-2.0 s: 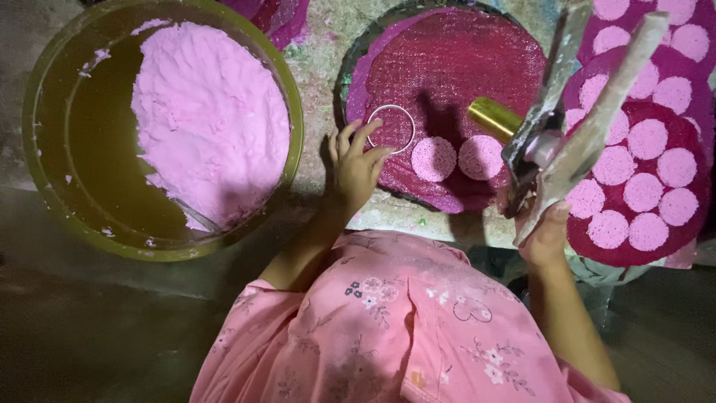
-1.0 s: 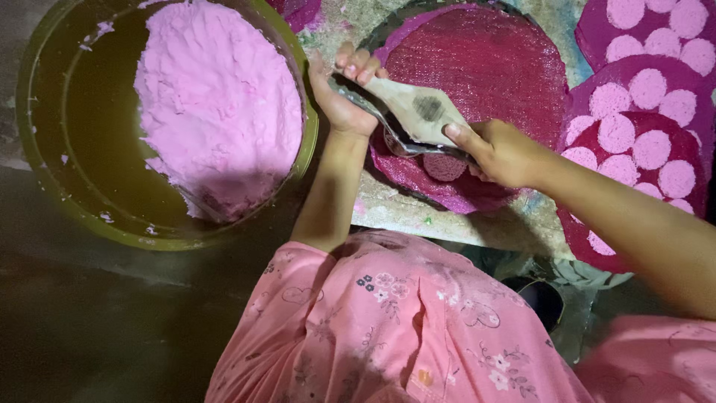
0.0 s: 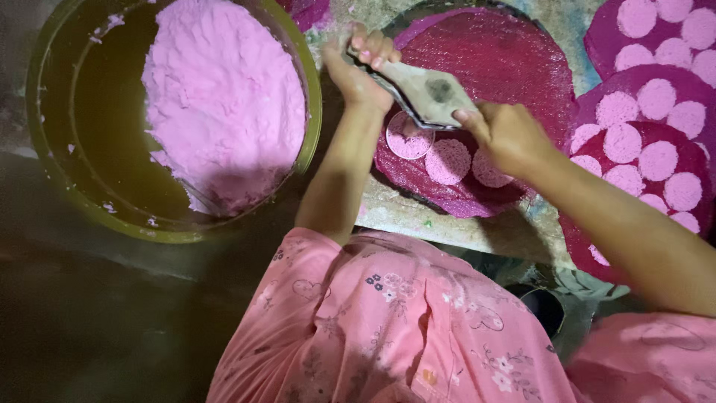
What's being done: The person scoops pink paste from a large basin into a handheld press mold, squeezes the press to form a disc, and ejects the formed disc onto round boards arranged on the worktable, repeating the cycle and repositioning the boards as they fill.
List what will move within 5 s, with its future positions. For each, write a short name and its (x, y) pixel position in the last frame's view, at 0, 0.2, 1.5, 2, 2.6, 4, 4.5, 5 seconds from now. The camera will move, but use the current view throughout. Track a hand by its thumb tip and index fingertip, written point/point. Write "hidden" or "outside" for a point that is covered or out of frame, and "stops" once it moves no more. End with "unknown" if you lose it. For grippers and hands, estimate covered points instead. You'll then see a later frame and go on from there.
metal hand press with brass barrel: (425, 96) (427, 100) (466, 168) (339, 295) (221, 186) (123, 144) (130, 148) (129, 145)
flat metal spatula: (205, 199) (205, 199) (205, 199) (241, 173) (295, 135) (206, 191) (195, 140) (217, 130)
left hand: (335, 34)/(356, 51) (339, 38)/(358, 53) (459, 191)/(487, 132) (342, 283)/(351, 271) (182, 220)/(233, 206) (147, 132)/(122, 125) (151, 136)/(132, 131) (151, 132)/(123, 128)
right hand: (459, 115)/(478, 131) (458, 115)/(474, 128) (478, 224)/(498, 213) (397, 293)/(410, 256) (292, 88)/(264, 87) (205, 137)/(186, 126) (228, 131)/(225, 112) (259, 164)/(287, 141)

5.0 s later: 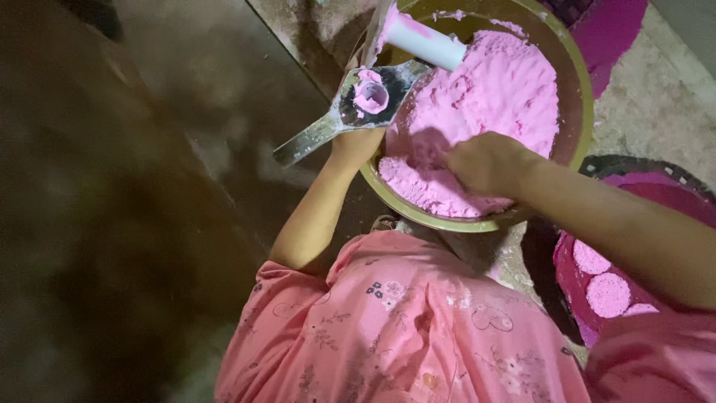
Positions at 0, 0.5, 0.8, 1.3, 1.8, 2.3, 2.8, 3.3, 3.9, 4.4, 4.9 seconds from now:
metal hand press with brass barrel: (370, 95) (412, 132) (436, 137) (435, 133) (411, 90) (421, 83) (430, 141) (425, 129) (416, 124) (396, 85) (388, 58)
flat metal spatula: (454, 137) (522, 156) (509, 153) (486, 149) (464, 144) (464, 151) (555, 168) (492, 147) (527, 159) (444, 145) (431, 145)
left hand: (394, 99)/(379, 82) (438, 136)/(435, 71) (462, 162)/(457, 106) (436, 153)/(452, 100) (425, 98)/(415, 38) (438, 83)/(418, 19) (445, 151)/(460, 116) (443, 154)/(439, 129) (409, 146)/(425, 102) (409, 87)/(395, 43) (410, 87)/(372, 18)
right hand: (442, 179)/(472, 178) (554, 166)/(538, 170) (499, 164)/(491, 148) (496, 170)/(491, 155) (464, 171)/(466, 138) (470, 170)/(471, 140) (470, 163)/(469, 156) (507, 145)/(487, 135) (452, 153)/(454, 138) (446, 164)/(440, 131) (441, 172)/(435, 145)

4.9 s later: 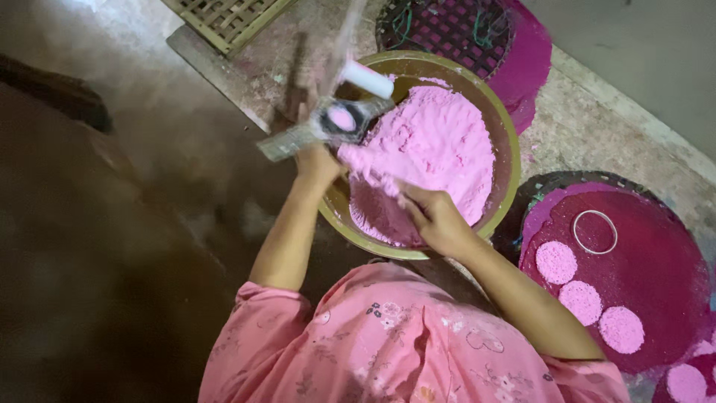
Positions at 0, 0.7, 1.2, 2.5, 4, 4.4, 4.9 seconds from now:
metal hand press with brass barrel: (339, 118) (464, 232) (556, 301) (668, 343) (574, 278) (581, 259) (589, 266)
thin white ring mold: (595, 232) (595, 232) (595, 232) (531, 256) (543, 275) stops
flat metal spatula: (388, 185) (378, 196) (371, 204) stops
left hand: (363, 139)/(320, 89) (471, 260)/(466, 225) (531, 315)/(524, 288) (505, 282)/(517, 272) (525, 185)/(538, 191) (543, 163)/(552, 175) (543, 174)/(558, 184)
right hand: (405, 208)/(396, 184) (592, 258)/(619, 192) (603, 382)/(687, 292) (627, 400)/(617, 350) (614, 312)/(574, 345) (609, 300)/(589, 326) (616, 303)/(600, 337)

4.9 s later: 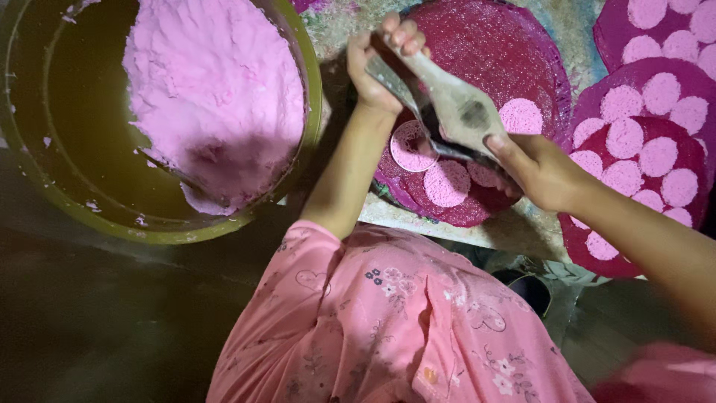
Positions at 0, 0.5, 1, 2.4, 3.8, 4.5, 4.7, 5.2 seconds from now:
metal hand press with brass barrel: (453, 112) (435, 102) (554, 136) (465, 109) (480, 76) (598, 155) (599, 158) (373, 266)
thin white ring mold: (414, 146) (414, 146) (412, 144) hidden (455, 122) (450, 112) (404, 73) (406, 81)
left hand: (365, 27)/(385, 31) (345, 7)/(383, 12) (403, 178)/(411, 102) (377, 12)/(398, 38) outside/(430, 4) (441, 141)/(453, 65) (401, 106)/(401, 19) (378, 280)/(387, 253)
right hand: (488, 138)/(492, 175) (472, 133)/(453, 140) (579, 206)/(527, 171) (500, 125)/(504, 158) (511, 98)/(514, 114) (612, 209)/(558, 186) (596, 215)/(555, 189) (433, 271)/(457, 208)

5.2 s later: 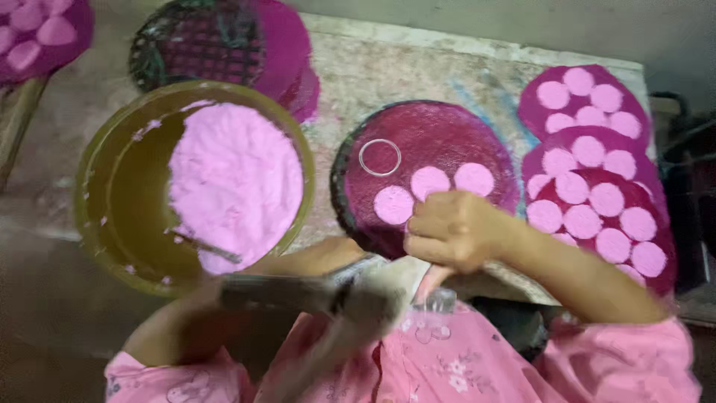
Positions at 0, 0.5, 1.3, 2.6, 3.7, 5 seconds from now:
metal hand press with brass barrel: (364, 297) (272, 291) (152, 240) (165, 198) (217, 199) (198, 231)
flat metal spatula: (207, 246) (207, 246) hidden (283, 140) (229, 190) (231, 177)
left hand: (369, 309)/(376, 287) (251, 288)/(266, 275) (177, 257)/(178, 244) (194, 223)/(198, 214) (235, 209)/(196, 162) (205, 255)/(199, 214)
right hand: (416, 295)/(426, 237) (364, 299)/(368, 277) (248, 230)/(252, 227) (313, 148)/(299, 137) (261, 174)/(241, 174) (290, 148)/(278, 137)

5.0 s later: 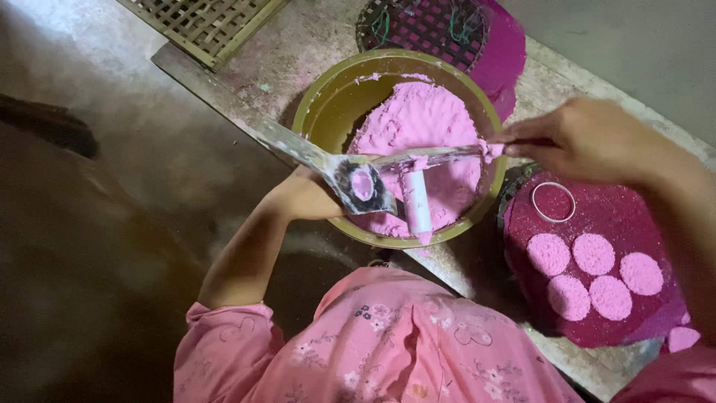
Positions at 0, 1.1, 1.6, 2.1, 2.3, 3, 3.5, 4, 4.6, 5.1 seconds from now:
metal hand press with brass barrel: (364, 182) (320, 162) (372, 185) (353, 165) (377, 166) (367, 160) (336, 134) (293, 97) (433, 209) (525, 265)
flat metal spatula: (442, 154) (430, 227) (450, 184) (413, 169) (396, 170) (426, 169) (404, 176) (383, 189) (394, 194) (410, 202)
left hand: (359, 206)/(371, 168) (338, 165)/(333, 160) (382, 190)/(375, 139) (374, 175)/(369, 147) (378, 188)/(371, 134) (373, 174)/(374, 149) (363, 137)/(352, 96) (313, 111)/(305, 93) (424, 233)/(438, 213) (504, 261)/(505, 245)
right hand: (507, 156)/(495, 140) (451, 239)/(430, 223) (472, 182)/(458, 173) (483, 187)/(472, 172) (423, 181)/(424, 171) (456, 197)/(452, 191) (429, 194)/(410, 168) (400, 205)/(384, 185) (555, 209)/(571, 127) (584, 317)/(597, 232)

